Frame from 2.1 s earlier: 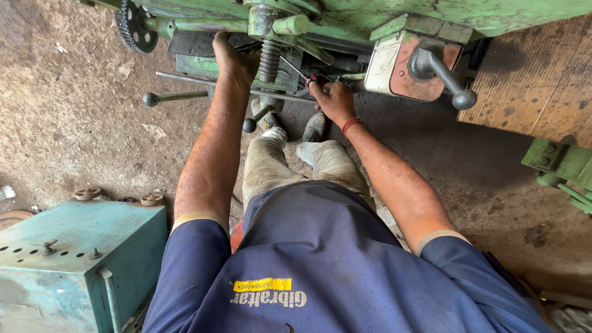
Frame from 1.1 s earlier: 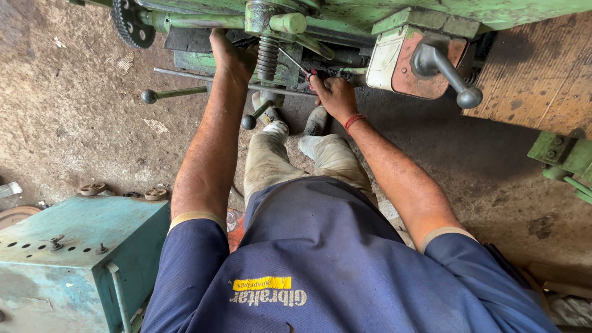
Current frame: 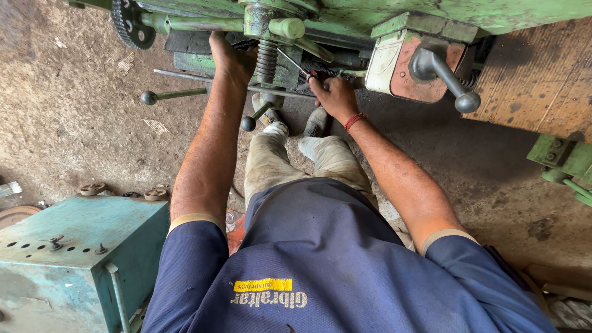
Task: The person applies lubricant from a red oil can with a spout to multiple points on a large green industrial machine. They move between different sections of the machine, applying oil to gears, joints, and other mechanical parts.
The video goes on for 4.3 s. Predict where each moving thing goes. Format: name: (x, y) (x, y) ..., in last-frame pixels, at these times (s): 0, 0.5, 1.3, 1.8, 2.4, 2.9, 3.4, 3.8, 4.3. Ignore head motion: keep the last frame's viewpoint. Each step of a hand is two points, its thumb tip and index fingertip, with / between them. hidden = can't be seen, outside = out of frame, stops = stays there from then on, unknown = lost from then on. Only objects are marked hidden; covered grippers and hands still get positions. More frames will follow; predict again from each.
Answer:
red oil can with spout: (317, 78) (318, 77) (317, 78) (309, 93) (304, 52) (299, 49) (309, 45) (310, 40) (312, 34)
black rubber cover flap: (200, 43) (201, 44) (203, 47) (206, 48) (212, 22) (203, 8) (209, 7) stops
left hand: (223, 28)/(239, 21) (223, 29)/(238, 23) (224, 31)/(238, 23) (231, 30)/(238, 36) outside/(236, 35) outside/(230, 22) outside/(235, 20) stops
right hand: (311, 81)/(316, 97) (313, 80)/(318, 97) (311, 81)/(318, 99) (309, 81)/(312, 99) (318, 31)/(324, 48) (302, 42)/(310, 40) (316, 31)/(320, 30) (320, 27)/(323, 25) (319, 21)/(324, 13)

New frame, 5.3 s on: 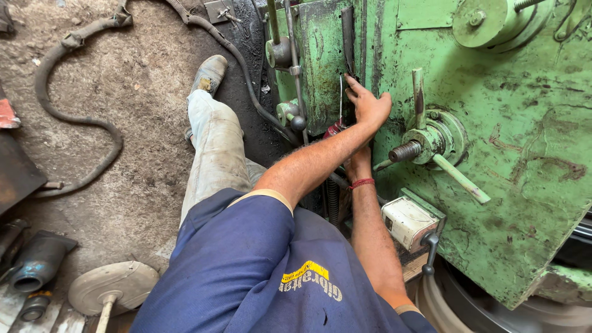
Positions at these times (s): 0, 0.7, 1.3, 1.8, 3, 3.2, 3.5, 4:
black rubber cover flap: (349, 52) (348, 54) (352, 55) (353, 56) (352, 64) stops
left hand: (385, 94)/(341, 75) (384, 95)/(341, 76) (388, 99)/(347, 80) (390, 93)/(347, 82) (389, 98)/(347, 88) stops
right hand: (353, 135)/(350, 136) (352, 134)/(351, 133) (352, 122)/(352, 117) (357, 122)/(353, 121) (351, 126)/(352, 125) stops

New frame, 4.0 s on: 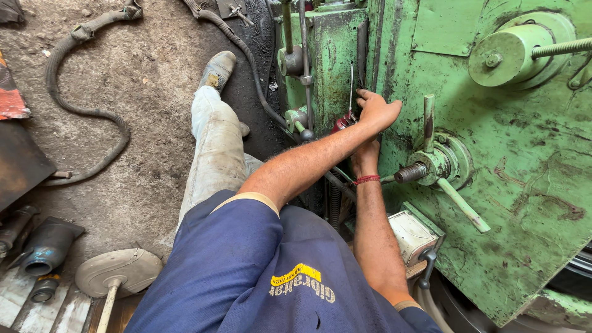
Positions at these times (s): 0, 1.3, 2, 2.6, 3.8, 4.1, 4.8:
red oil can with spout: (343, 122) (343, 122) (340, 112) (334, 109) stops
left hand: (398, 103)/(355, 90) (393, 100)/(351, 84) (391, 98)/(352, 80) (388, 102)/(354, 72) stops
right hand: (359, 127)/(359, 125) (357, 131)/(354, 130) (364, 119)/(353, 118) (363, 116)/(355, 112) (368, 115)/(353, 115) (367, 111)/(351, 111) (375, 108)/(352, 114)

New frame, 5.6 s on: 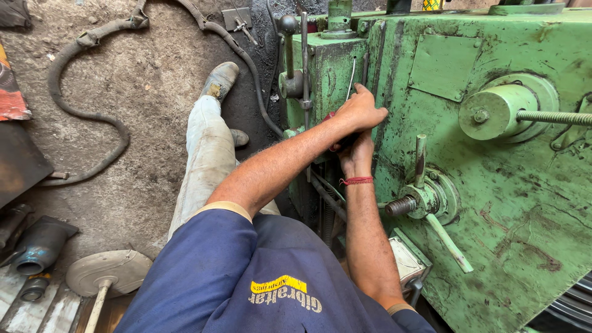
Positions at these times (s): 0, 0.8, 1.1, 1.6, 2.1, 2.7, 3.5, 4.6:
red oil can with spout: (331, 118) (336, 147) (324, 173) (294, 204) (267, 187) (285, 136) (280, 123) (281, 123)
black rubber cover flap: (364, 74) (363, 76) (343, 118) (354, 73) stops
left hand: (383, 111)/(352, 81) (377, 112)/(348, 83) (346, 99)/(326, 96) (308, 82)/(309, 70) (300, 126)/(318, 112) (311, 123)/(316, 115) (316, 129)/(317, 123) (315, 123)/(314, 119)
right hand: (370, 119)/(349, 122) (364, 126)/(345, 136) (342, 175)/(327, 190) (300, 212)/(282, 214) (266, 194)/(256, 185) (291, 138)/(280, 128) (283, 124)/(272, 118) (285, 123)/(273, 116)

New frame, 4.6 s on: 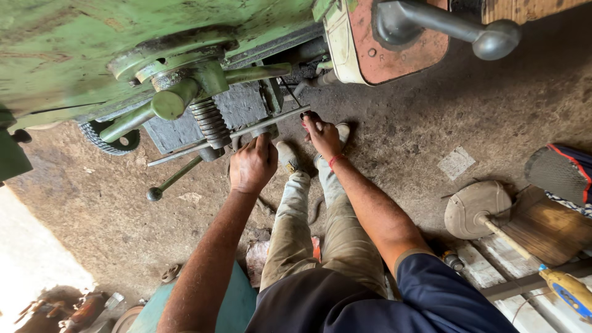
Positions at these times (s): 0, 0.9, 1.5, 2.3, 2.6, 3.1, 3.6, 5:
left hand: (268, 142)/(266, 140) (268, 143)/(266, 140) (270, 143)/(266, 140) (265, 142)/(263, 138) (266, 141)/(263, 136) (264, 138)/(263, 135) (266, 139)/(263, 134) (262, 134)/(257, 132)

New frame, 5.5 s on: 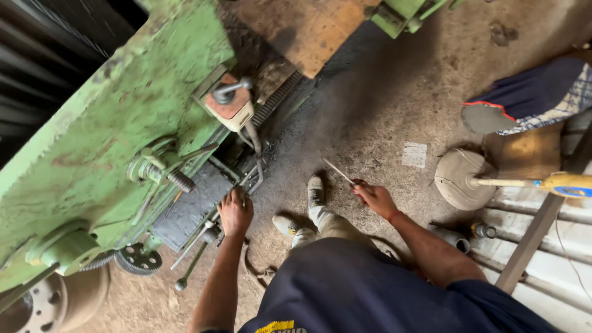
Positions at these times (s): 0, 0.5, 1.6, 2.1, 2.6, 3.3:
red oil can with spout: (360, 188) (339, 171) (306, 147) stops
left hand: (246, 196)/(241, 188) (291, 208)/(290, 201) (296, 275)/(295, 273) (292, 274)/(291, 271) (290, 271)/(290, 268) (289, 269)/(288, 266)
right hand: (359, 187)/(356, 193) (339, 168)/(339, 179) (306, 146)/(311, 156) stops

